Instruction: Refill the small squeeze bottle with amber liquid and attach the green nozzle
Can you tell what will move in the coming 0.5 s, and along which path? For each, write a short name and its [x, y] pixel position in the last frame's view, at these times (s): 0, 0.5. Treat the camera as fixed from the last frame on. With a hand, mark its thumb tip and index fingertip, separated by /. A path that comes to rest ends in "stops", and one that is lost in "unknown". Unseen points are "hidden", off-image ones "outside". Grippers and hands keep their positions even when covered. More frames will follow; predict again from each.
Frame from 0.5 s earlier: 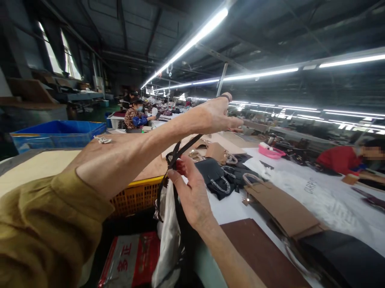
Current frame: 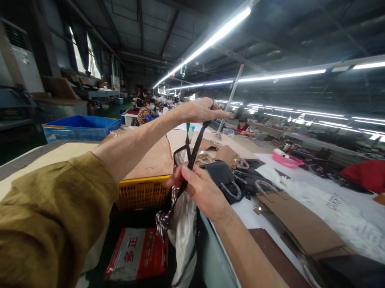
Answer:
brown and white patterned apron: [182, 220] [167, 230]
left hand: [229, 116]/[217, 119] [220, 117]/[218, 129]
right hand: [185, 168]/[178, 177] [209, 188]/[202, 183]

